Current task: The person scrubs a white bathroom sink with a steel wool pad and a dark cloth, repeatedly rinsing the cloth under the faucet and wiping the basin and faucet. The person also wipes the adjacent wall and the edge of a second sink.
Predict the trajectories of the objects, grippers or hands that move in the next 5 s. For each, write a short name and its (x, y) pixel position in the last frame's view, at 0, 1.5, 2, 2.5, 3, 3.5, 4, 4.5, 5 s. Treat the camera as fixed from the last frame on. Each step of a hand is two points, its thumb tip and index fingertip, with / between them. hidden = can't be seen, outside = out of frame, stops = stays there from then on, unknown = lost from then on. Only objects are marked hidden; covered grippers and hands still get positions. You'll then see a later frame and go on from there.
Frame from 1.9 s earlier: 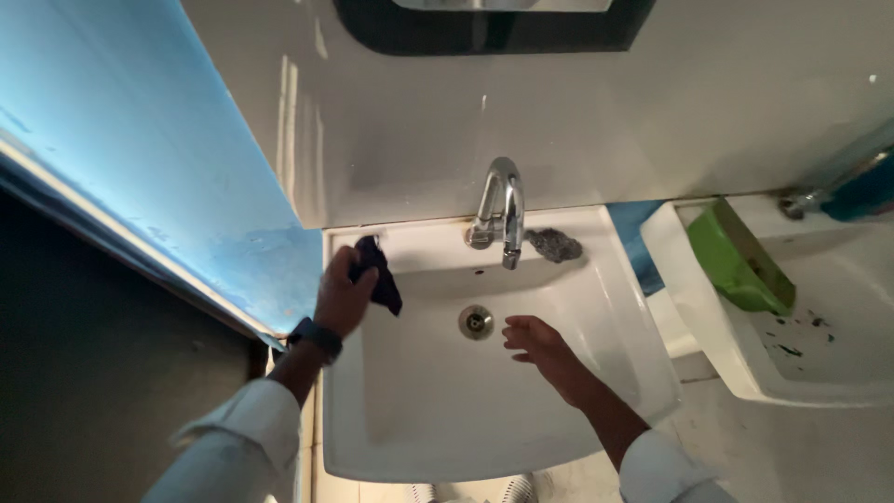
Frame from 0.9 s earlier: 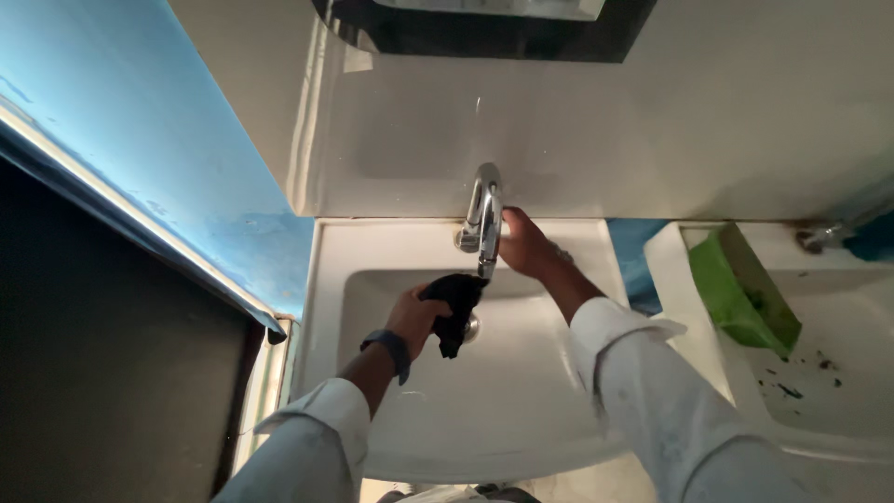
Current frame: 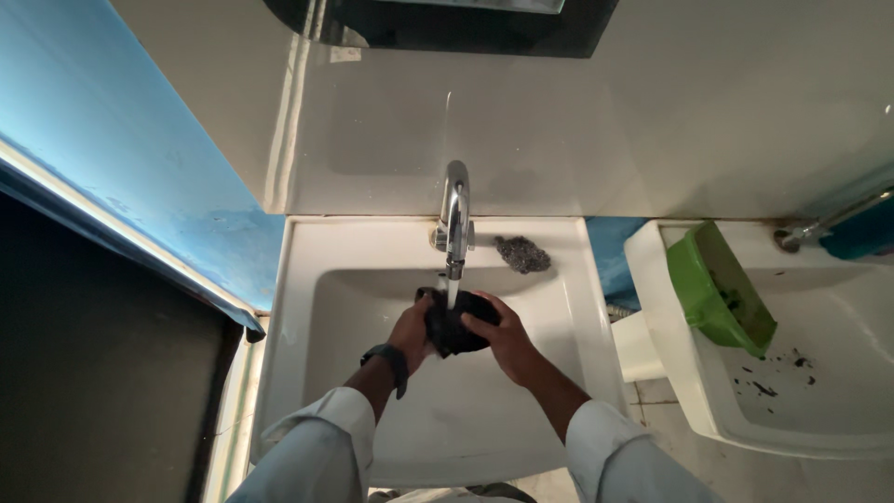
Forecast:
dark cloth: (455, 321) (452, 326) (414, 299) (354, 224) (349, 238) stops
steel wool pad: (522, 253) (522, 253) (522, 253) (522, 253) (522, 253) (522, 253) (519, 266) (518, 301) (581, 273)
left hand: (428, 293)/(447, 306) (436, 287)/(449, 302) (425, 297)/(419, 279) (350, 232)/(345, 219) (383, 277)/(380, 268) (400, 311)/(399, 306) (338, 309)/(339, 303) (465, 226)/(453, 190) (505, 239)/(502, 206)
right hand: (469, 312)/(469, 296) (474, 313)/(468, 313) (478, 317)/(475, 316) (438, 289)/(428, 307) (467, 258)/(461, 258) (475, 232)/(477, 222) (526, 288)/(532, 262) (509, 318)/(529, 312) (566, 294)/(572, 266)

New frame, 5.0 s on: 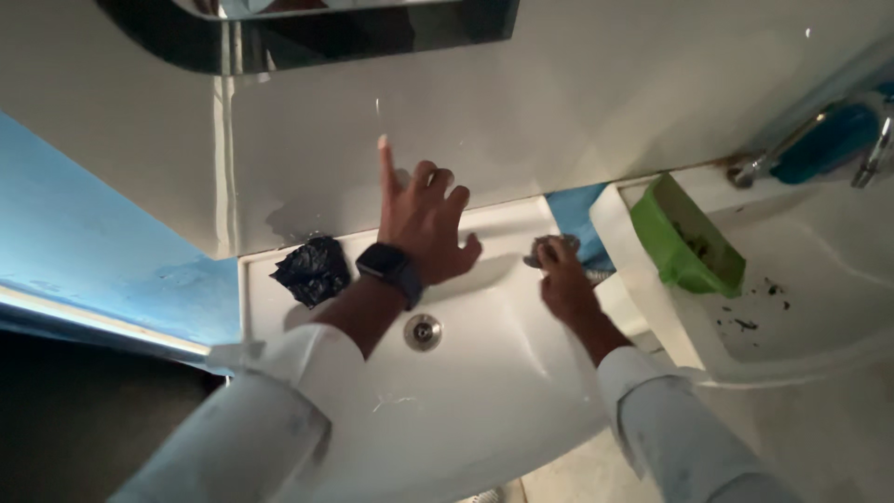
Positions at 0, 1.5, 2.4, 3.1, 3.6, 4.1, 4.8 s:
steel wool pad: (550, 251) (479, 207) (470, 241) (474, 358) (478, 456) (556, 446) (509, 489)
left hand: (466, 234)/(457, 203) (442, 208)/(456, 198) (445, 206)/(458, 201) (430, 207)/(447, 204) (432, 204)/(446, 200) (446, 216)/(451, 189) (327, 462)/(317, 423)
right hand: (541, 275)/(541, 247) (444, 242)/(447, 233) (455, 274)/(444, 259) (565, 367)/(567, 358) (467, 465)/(459, 454) (547, 438)/(544, 427) (527, 455)/(517, 445)

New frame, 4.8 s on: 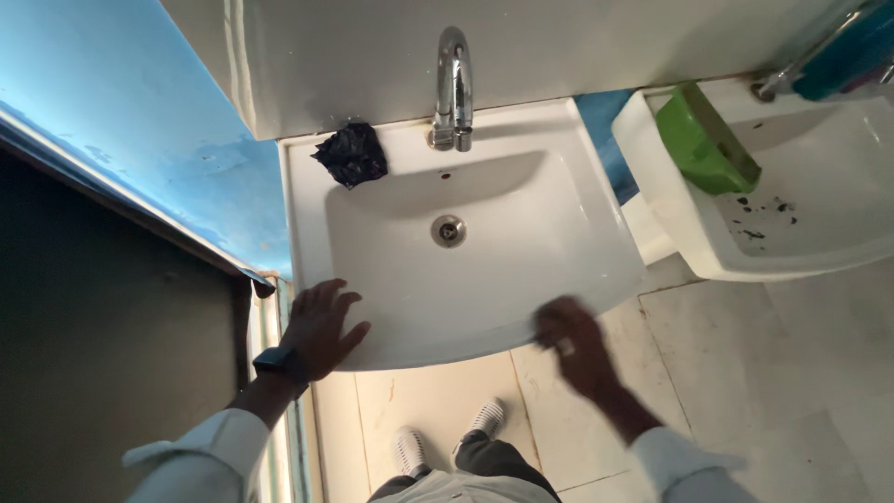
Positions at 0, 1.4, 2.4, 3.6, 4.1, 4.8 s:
steel wool pad: (545, 333) (456, 351) (412, 340) (311, 188) (320, 201) (330, 243)
left hand: (366, 327)/(357, 294) (368, 326)/(353, 292) (421, 352)/(409, 340) (319, 204)/(285, 168) (322, 222)/(308, 195) (328, 260)/(322, 232)
right hand: (550, 330)/(542, 322) (458, 359)/(451, 351) (564, 272)/(590, 236) (563, 270)/(587, 231) (567, 268)/(591, 231) (572, 270)/(590, 234)

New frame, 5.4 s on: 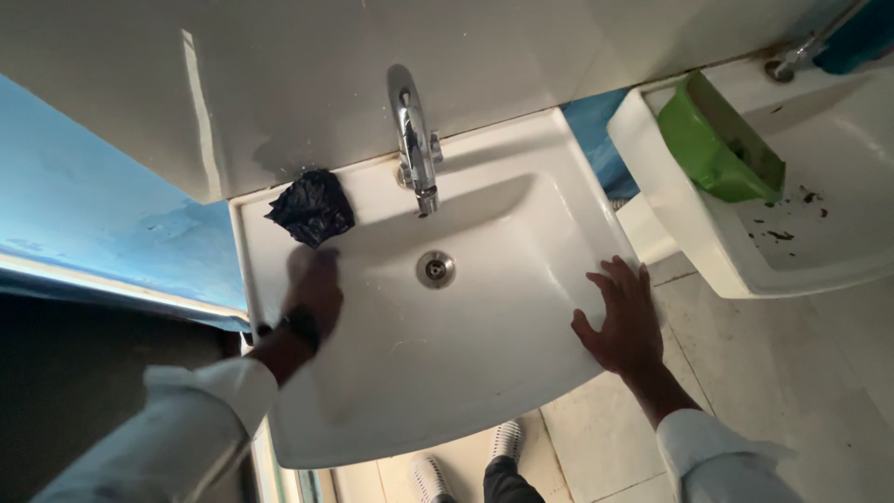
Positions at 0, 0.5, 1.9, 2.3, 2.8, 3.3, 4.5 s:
steel wool pad: (321, 257) (350, 269) (399, 254) (441, 273) (482, 269) (427, 293) (411, 327)
left hand: (328, 304)/(327, 293) (384, 326)/(352, 281) (417, 291)/(406, 269) (449, 321)/(440, 291) (496, 312)/(474, 276) (445, 322)/(430, 292) (410, 333)/(406, 333)

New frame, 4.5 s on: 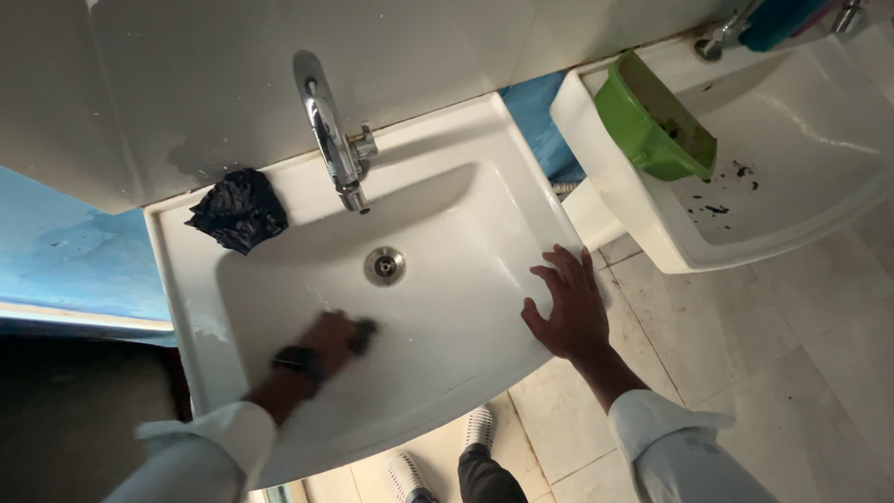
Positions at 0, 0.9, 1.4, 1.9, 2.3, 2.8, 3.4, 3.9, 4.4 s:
steel wool pad: (360, 334) (432, 332) (352, 304) (375, 310) (502, 304) (453, 318) (429, 302) (436, 222) (480, 327)
left hand: (360, 341)/(356, 341) (424, 345)/(423, 338) (352, 310)/(358, 311) (362, 322)/(372, 316) (486, 326)/(495, 314) (446, 326)/(447, 325) (415, 315)/(418, 312) (439, 230)/(439, 231) (468, 341)/(466, 334)

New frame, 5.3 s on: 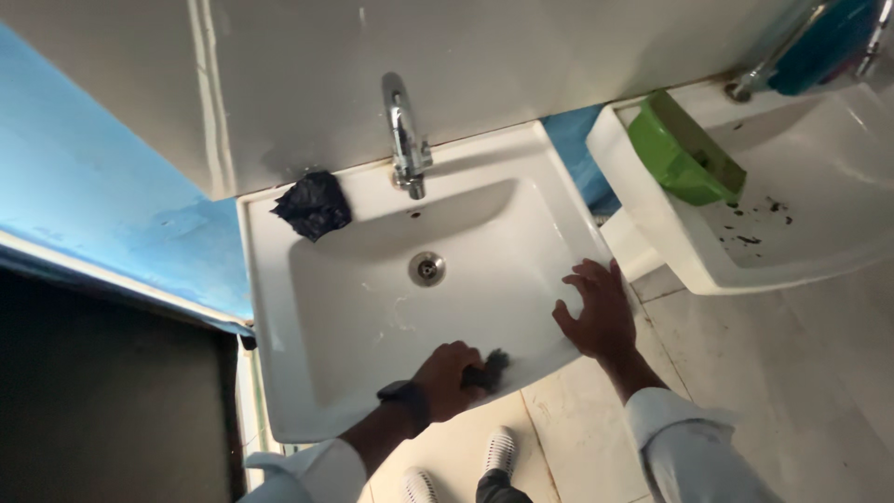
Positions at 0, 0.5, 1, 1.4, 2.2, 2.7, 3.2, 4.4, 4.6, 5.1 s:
steel wool pad: (487, 370) (396, 395) (424, 387) (403, 391) (367, 418) (553, 361) (475, 393) (570, 333) (586, 327) (438, 363)
left hand: (480, 395)/(475, 372) (389, 419)/(381, 403) (421, 407)/(411, 396) (388, 411)/(397, 408) (357, 435)/(372, 416) (540, 380)/(544, 373) (473, 412)/(471, 389) (596, 370)/(568, 324) (600, 349)/(575, 325) (441, 384)/(437, 367)
right hand: (560, 304)/(568, 281) (561, 303)/(568, 282) (564, 303)/(570, 284) (563, 300)/(571, 282) (564, 299)/(571, 281) (561, 300)/(572, 277) (579, 294)/(593, 264) (607, 275)/(613, 251) stops

